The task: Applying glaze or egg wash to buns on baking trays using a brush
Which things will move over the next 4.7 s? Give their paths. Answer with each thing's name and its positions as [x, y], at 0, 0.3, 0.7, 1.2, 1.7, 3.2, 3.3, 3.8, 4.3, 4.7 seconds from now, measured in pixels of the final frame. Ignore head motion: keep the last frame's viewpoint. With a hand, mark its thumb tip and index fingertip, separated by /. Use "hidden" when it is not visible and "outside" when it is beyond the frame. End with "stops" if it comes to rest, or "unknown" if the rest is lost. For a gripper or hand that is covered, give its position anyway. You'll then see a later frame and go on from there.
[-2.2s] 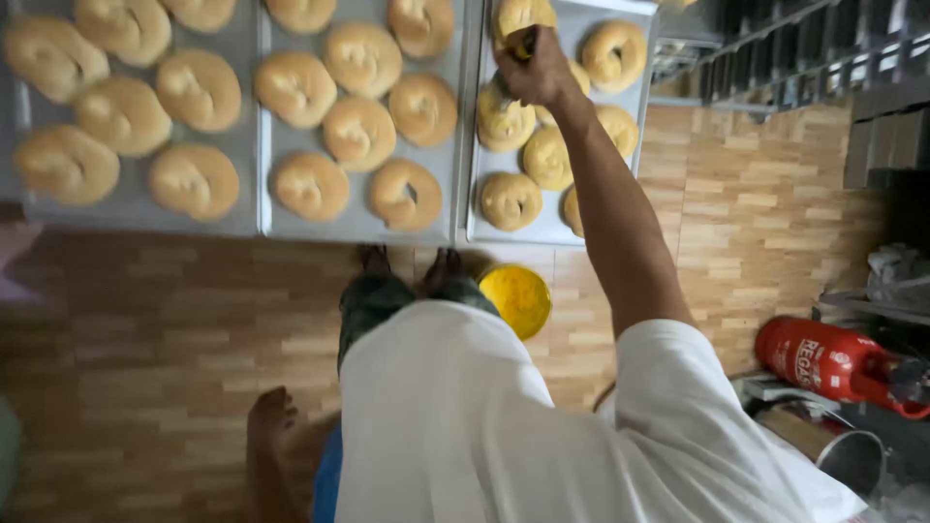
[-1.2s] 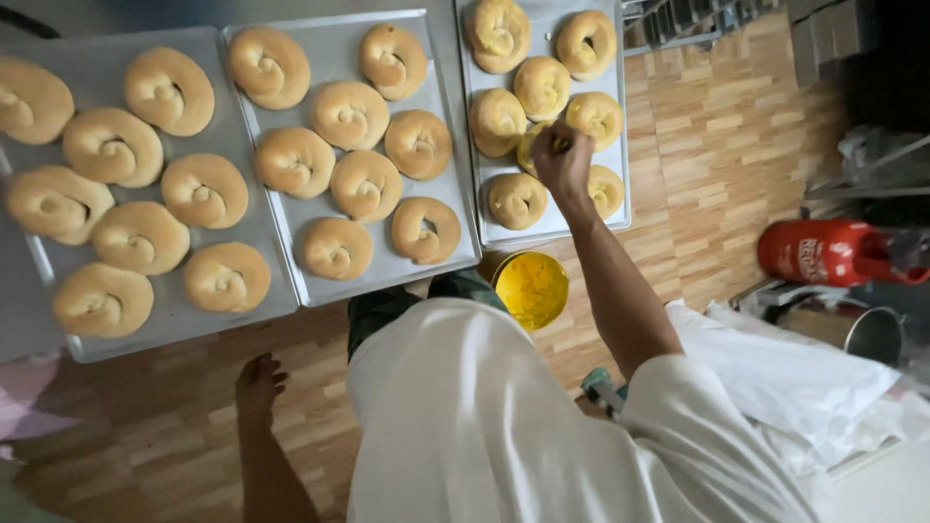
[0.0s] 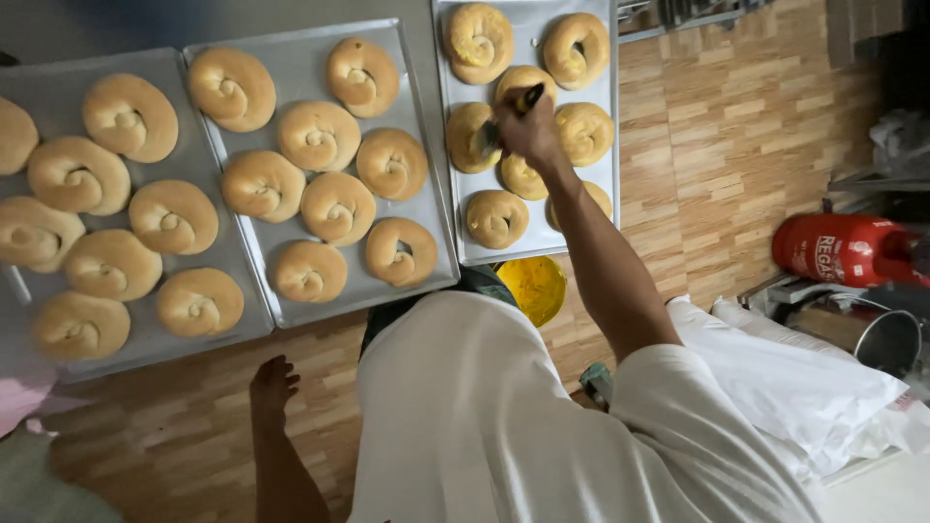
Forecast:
pastry brush with black and yellow handle: [507, 119] [507, 111] [506, 81] [502, 89] [470, 65] [536, 23] [508, 66] outside [486, 2] outside
left hand: [286, 361]/[287, 352] [289, 367]/[291, 356] [288, 354]/[288, 346] [289, 361]/[288, 351] [291, 365]/[291, 359] [308, 376]/[311, 373] [312, 381]/[311, 376] [305, 376]/[309, 370] stops
right hand: [503, 109]/[496, 119] [499, 101]/[497, 111] [493, 56]/[506, 85] [493, 74]/[502, 93] [469, 85]/[470, 77] outside/[531, 36] [494, 51]/[506, 75] outside outside/[481, 9] outside

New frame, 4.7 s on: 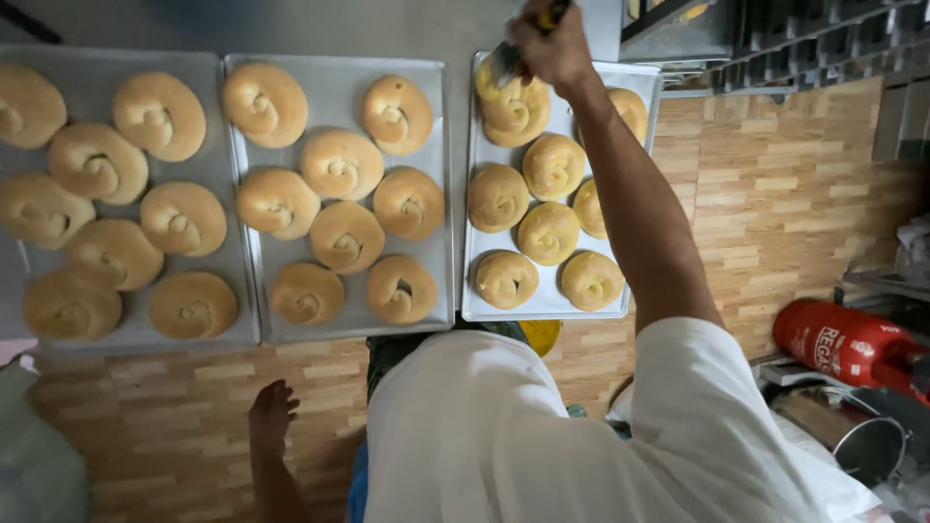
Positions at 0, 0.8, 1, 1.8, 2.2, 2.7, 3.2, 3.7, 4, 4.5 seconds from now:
pastry brush with black and yellow handle: [523, 41] [479, 107] [505, 80] [527, 152] [604, 139] [564, 111] [682, 147] [676, 179] [676, 171] [700, 131]
left hand: [284, 384]/[286, 378] [283, 371]/[285, 366] [282, 376]/[287, 370] [286, 370]/[285, 361] [270, 353]/[287, 353] [274, 351]/[275, 346] [272, 366]/[274, 364] [253, 350]/[257, 349] [257, 356]/[256, 353] [267, 348]/[267, 348]
right hand: [519, 16]/[533, 34] [473, 105]/[479, 116] [504, 87]/[502, 98] [522, 151]/[528, 166] [597, 155]/[574, 133] [551, 133]/[551, 128] [696, 131]/[691, 165] [688, 169]/[674, 175] [695, 158]/[680, 173] [717, 111]/[705, 143]

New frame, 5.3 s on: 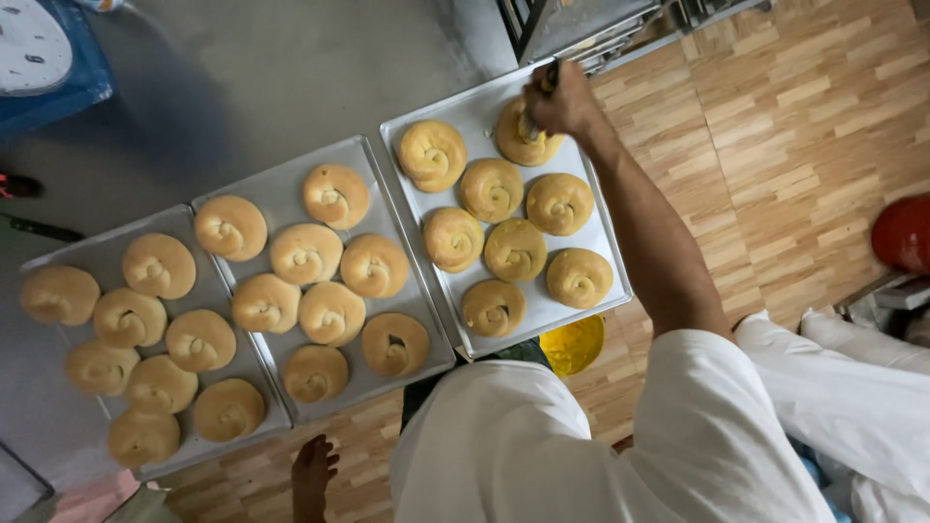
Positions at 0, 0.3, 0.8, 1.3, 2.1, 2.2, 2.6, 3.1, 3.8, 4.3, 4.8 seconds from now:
pastry brush with black and yellow handle: [541, 99] [553, 73] [558, 126] [526, 90] [629, 117] [643, 146] [574, 198] [557, 213] [599, 319] [583, 281] [555, 325]
left hand: [323, 438]/[328, 435] [325, 436]/[327, 430] [326, 442]/[330, 437] [308, 439]/[312, 435] [320, 448]/[338, 446] [334, 443]/[337, 444] [320, 428]/[323, 417] [283, 468]/[293, 471] unknown
right hand: [528, 86]/[537, 101] [540, 48]/[556, 81] [543, 112]/[543, 133] [522, 76]/[514, 76] [645, 103]/[646, 109] [662, 138]/[664, 151] [585, 182]/[582, 199] [569, 189]/[564, 207] [593, 313]/[595, 315] [593, 281]/[585, 287] [554, 319]/[553, 320]

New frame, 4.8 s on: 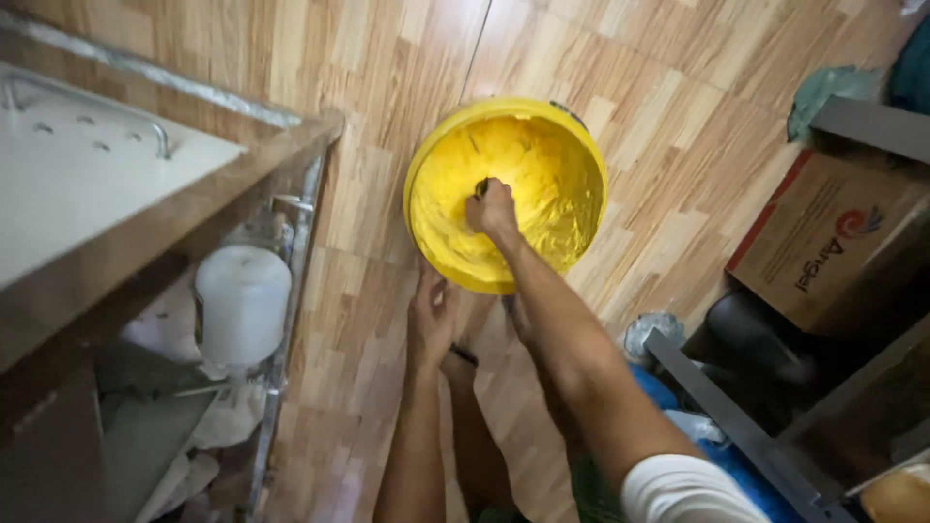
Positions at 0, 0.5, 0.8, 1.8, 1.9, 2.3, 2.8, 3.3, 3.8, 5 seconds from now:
pastry brush with black and yellow handle: [481, 193] [477, 217] [483, 244] outside outside outside hidden hidden outside outside
left hand: [448, 281]/[431, 255] [442, 320]/[407, 291] [446, 326]/[425, 299] outside outside outside outside outside outside outside
right hand: [471, 187]/[472, 189] [466, 212]/[467, 222] [484, 238]/[484, 240] outside outside outside unknown

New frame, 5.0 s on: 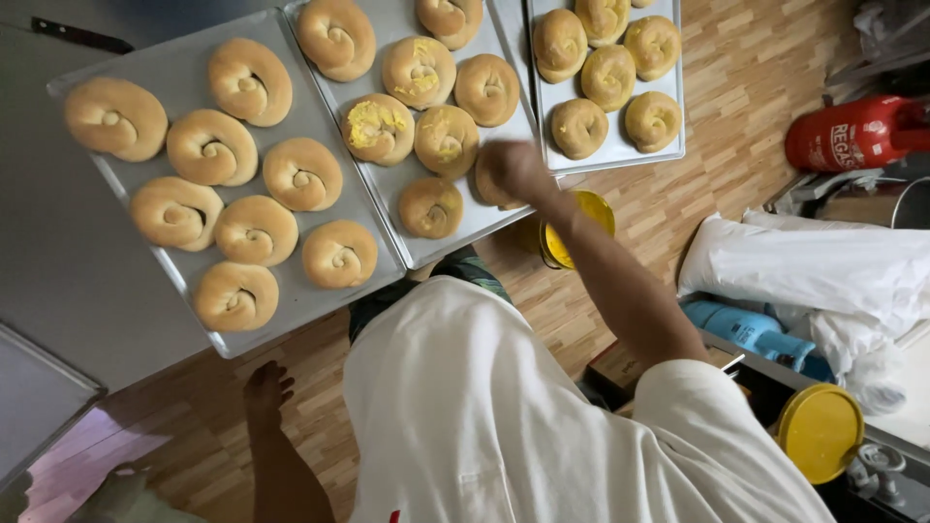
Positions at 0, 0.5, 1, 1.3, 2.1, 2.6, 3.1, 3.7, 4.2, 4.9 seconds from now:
pastry brush with black and yellow handle: [501, 169] [519, 240] [502, 235] [566, 185] [521, 137] [576, 169] [577, 191] [597, 148] [590, 145] [567, 209]
left hand: [276, 364]/[277, 359] [274, 371]/[272, 364] [257, 357]/[258, 355] [255, 369]/[257, 369] [328, 385]/[329, 382] [431, 435]/[429, 431] [413, 431]/[414, 423] [430, 425]/[430, 417] stops
right hand: [499, 158]/[501, 168] [522, 234]/[522, 239] [513, 224]/[517, 239] [574, 176]/[578, 197] [516, 142]/[529, 146] [565, 168]/[585, 178] [569, 203]/[579, 204] [592, 152]/[600, 146] [568, 147]/[582, 155] [560, 213]/[567, 217]

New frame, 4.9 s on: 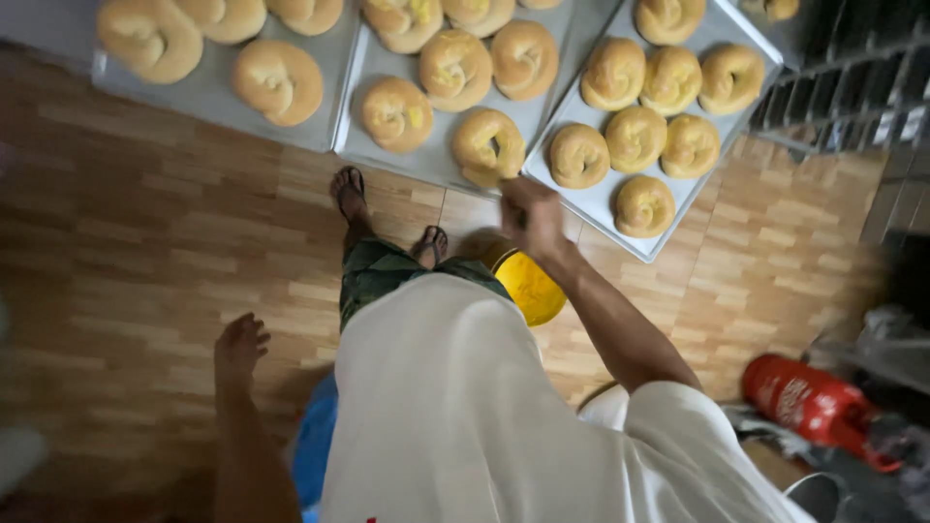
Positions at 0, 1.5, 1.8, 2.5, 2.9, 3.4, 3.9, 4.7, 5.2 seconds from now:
pastry brush with black and yellow handle: [507, 198] [552, 155] [559, 161] [385, 167] [389, 171] [406, 105] [460, 92] [401, 68] [426, 104]
left hand: [252, 315]/[254, 309] [249, 330]/[254, 327] [256, 336]/[255, 337] [103, 247]/[118, 246] [173, 280]/[184, 282] [108, 204]/[127, 208] [162, 258]/[172, 258] [141, 237]/[151, 236] [145, 234]/[154, 235]
right hand: [498, 197]/[501, 204] [542, 149]/[552, 164] [544, 171]/[551, 181] [390, 165]/[398, 177] [399, 154]/[403, 180] [406, 83]/[415, 111] [453, 70]/[457, 59] [395, 52]/[403, 74] [403, 114]/[407, 113]

